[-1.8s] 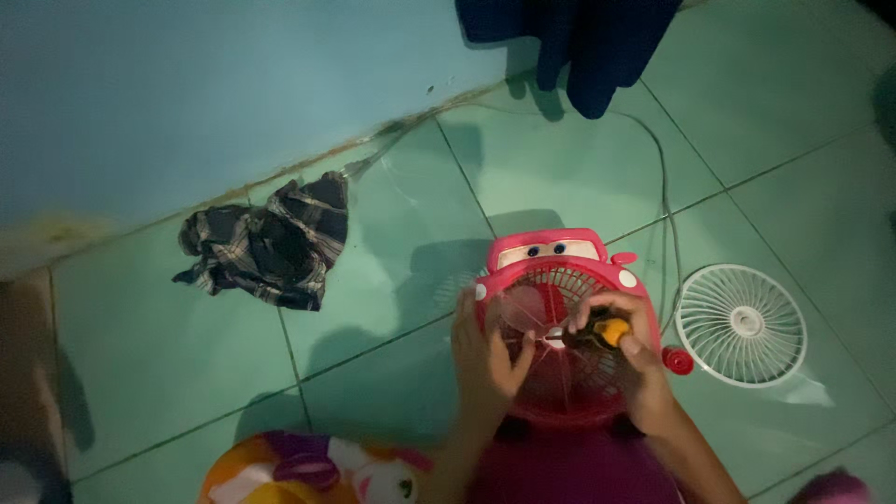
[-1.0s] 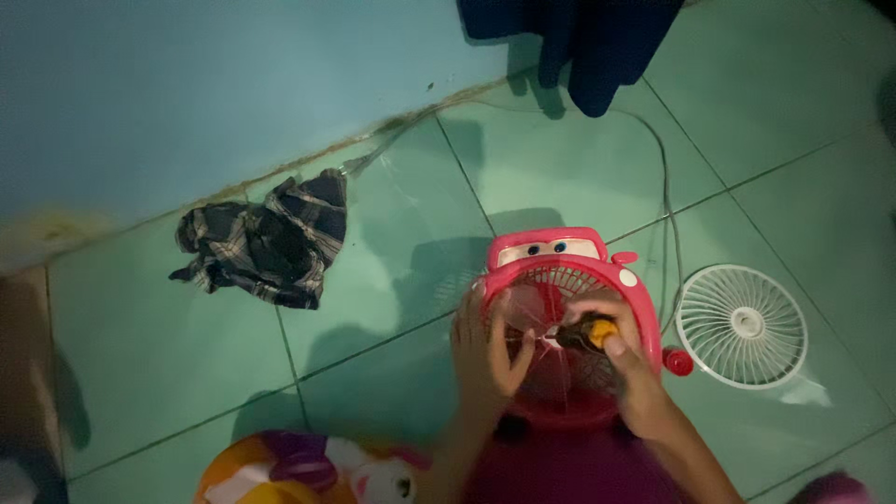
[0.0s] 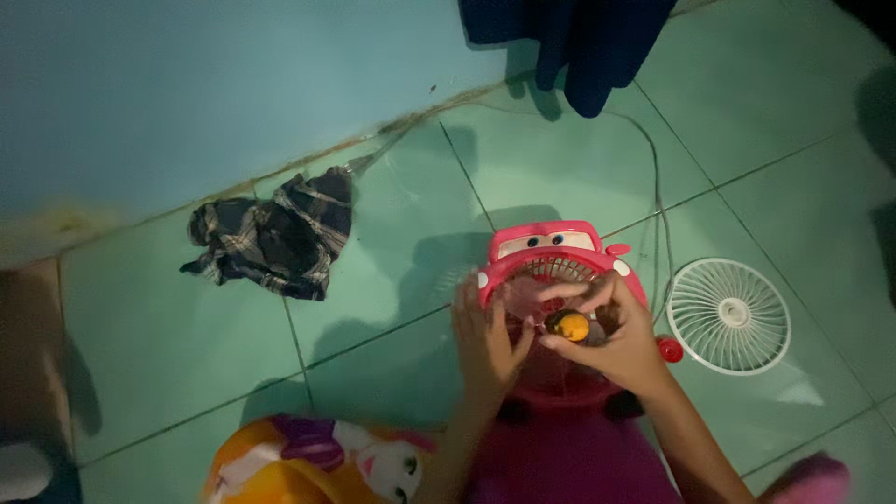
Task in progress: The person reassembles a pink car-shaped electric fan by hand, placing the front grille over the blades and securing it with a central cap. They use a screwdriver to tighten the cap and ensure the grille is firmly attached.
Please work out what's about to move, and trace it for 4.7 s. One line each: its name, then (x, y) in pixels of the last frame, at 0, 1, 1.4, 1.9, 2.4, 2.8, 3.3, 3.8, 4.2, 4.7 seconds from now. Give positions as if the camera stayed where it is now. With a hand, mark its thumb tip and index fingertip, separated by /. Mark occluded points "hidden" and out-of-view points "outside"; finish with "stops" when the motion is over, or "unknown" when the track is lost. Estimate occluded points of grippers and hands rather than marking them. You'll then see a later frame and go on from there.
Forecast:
black and orange screwdriver: (566, 325) (578, 324) (572, 313) (582, 336) (581, 319) (584, 331) (585, 327) (579, 319) (575, 305) (599, 319)
right hand: (555, 340)/(586, 310) (593, 320)/(570, 299) (582, 318)/(561, 301) (564, 346)/(599, 322) (606, 321)/(571, 297) (584, 350)/(607, 319) (620, 327)/(589, 297) (557, 331)/(588, 304) (602, 309)/(584, 274) (567, 320)/(607, 290)

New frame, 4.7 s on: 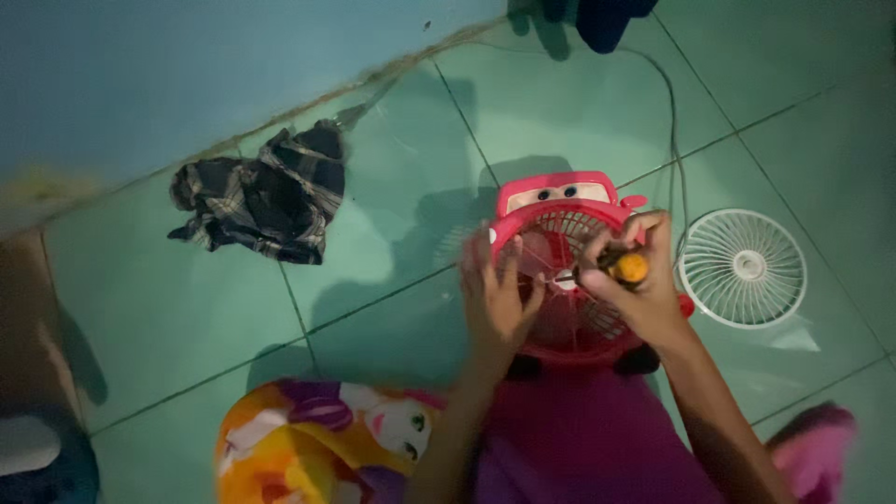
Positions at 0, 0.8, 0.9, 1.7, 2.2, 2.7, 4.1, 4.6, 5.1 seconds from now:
black and orange screwdriver: (616, 269) (615, 281) (609, 283) (605, 283) (591, 274) (600, 278) (577, 298) (598, 267) (601, 275)
right hand: (582, 271)/(625, 238) (615, 294)/(611, 258) (638, 290)/(610, 252) (631, 273)/(617, 256) (589, 289)/(609, 258) (635, 287)/(615, 251) (553, 319)/(593, 285) (626, 260)/(599, 249) (633, 276)/(619, 248)

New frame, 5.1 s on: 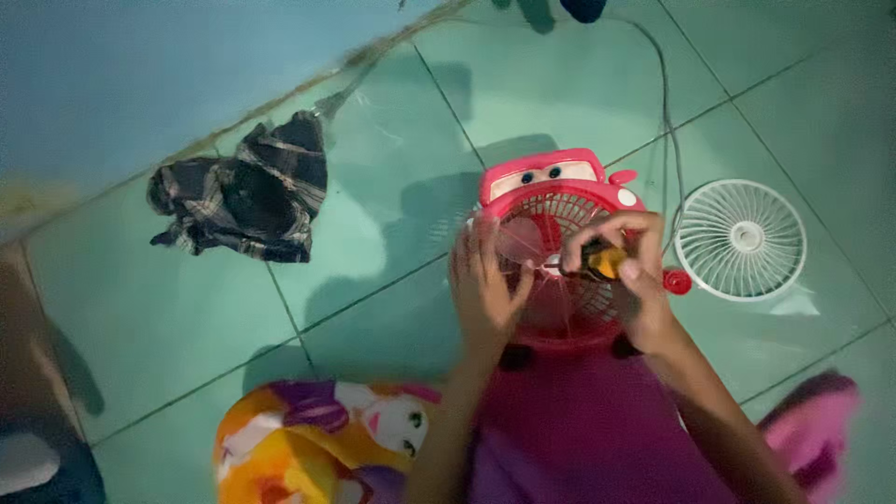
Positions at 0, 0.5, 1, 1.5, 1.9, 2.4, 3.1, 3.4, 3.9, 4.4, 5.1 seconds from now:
black and orange screwdriver: (595, 262) (582, 281) (571, 262) (610, 268) (751, 296) (720, 311) (745, 328) (716, 327) stops
small translucent white cap: hidden hidden hidden hidden (755, 236) (755, 236) (755, 236) (755, 236) (769, 259) (737, 308) (710, 307)
left hand: (526, 262)/(489, 219) (528, 266)/(499, 224) (532, 264)/(493, 224) (529, 267)/(503, 226) (529, 262)/(503, 226) (531, 263)/(504, 226) (532, 263)/(505, 226) (537, 264)/(500, 219) (535, 263)/(510, 224) stops
right hand: (626, 263)/(612, 234) (572, 303)/(604, 265) (562, 288)/(553, 250) (566, 273)/(582, 261) (718, 268)/(719, 290) (679, 285)/(711, 307) (674, 309)/(690, 301) (753, 255)/(777, 242) (755, 244)/(767, 238) (738, 315)/(753, 302) (737, 254)/(752, 246)

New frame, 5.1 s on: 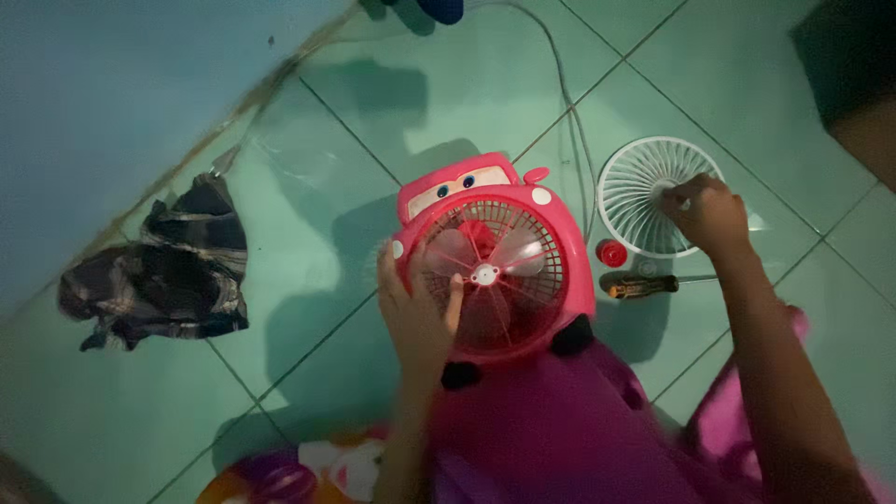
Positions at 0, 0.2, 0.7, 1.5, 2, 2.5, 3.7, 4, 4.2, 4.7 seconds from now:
round white fan grille: (661, 196) (661, 196) (672, 189) (663, 190) (663, 190) (663, 190) (663, 190) (662, 187) (663, 186) (686, 168)
white plastic ring nut: (662, 195) (661, 195) (678, 188) hidden hidden (699, 258) hidden hidden hidden hidden
right hand: (656, 205)/(669, 194) (654, 202)/(664, 197) (667, 196)/(679, 202) (671, 195)/(686, 182) (698, 245)/(716, 246) (698, 254)/(710, 251) (652, 241)/(689, 198) (623, 242)/(663, 181) (620, 244)/(661, 180) (638, 232)/(687, 187)

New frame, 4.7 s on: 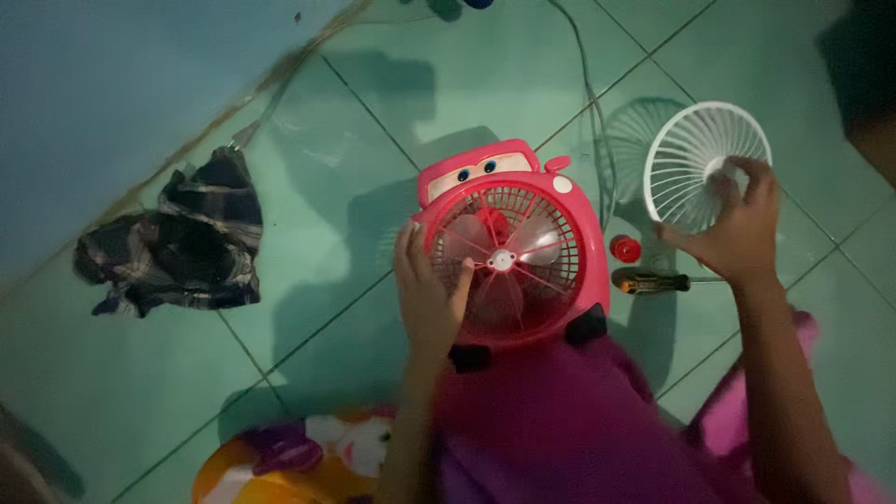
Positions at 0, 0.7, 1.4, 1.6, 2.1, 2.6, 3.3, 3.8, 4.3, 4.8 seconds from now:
round white fan grille: (708, 168) (520, 240) (494, 257) (496, 258) stops
white plastic ring nut: hidden (705, 267) (705, 267) (705, 267) (705, 267) (705, 267) (705, 267) (705, 267) (716, 267) (649, 242)
left hand: (468, 262)/(419, 228) (429, 252)/(414, 229) (448, 260)/(412, 228) (448, 261)/(416, 231) (447, 257)/(413, 227) (465, 264)/(430, 229) (499, 264)/(493, 259) (508, 264)/(487, 266) (505, 263)/(495, 250) (523, 279)/(493, 256)
right hand: (654, 230)/(708, 187) (533, 335)/(529, 247) (502, 343)/(487, 265) (504, 345)/(488, 268) (506, 345)/(488, 268) (506, 340)/(493, 272) (610, 288)/(613, 267) (712, 271)/(746, 254) (708, 265)/(729, 253) (646, 244)/(664, 216)

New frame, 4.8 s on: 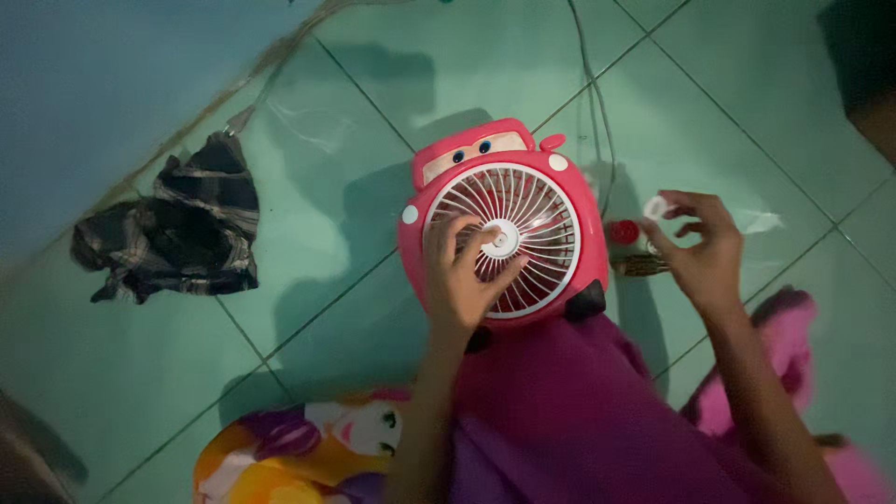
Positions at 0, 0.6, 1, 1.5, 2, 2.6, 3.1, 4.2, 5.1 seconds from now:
white plastic ring nut: (657, 209) (505, 238) (491, 244) (489, 243) (561, 190) (519, 233) (492, 236) stops
left hand: (523, 259)/(492, 236) (522, 265)/(484, 232) (524, 272)/(482, 223) (504, 265)/(483, 224) (499, 258)/(481, 228) (442, 253)/(402, 224) (483, 251)/(476, 215) (480, 254)/(483, 227) (494, 263)/(494, 238)
right hand: (645, 224)/(663, 195) (527, 259)/(522, 221) (516, 267)/(505, 226) (510, 263)/(506, 228) (579, 192)/(580, 181) (533, 256)/(537, 218) (492, 259)/(505, 224) (509, 264)/(513, 242) (714, 214)/(722, 213)

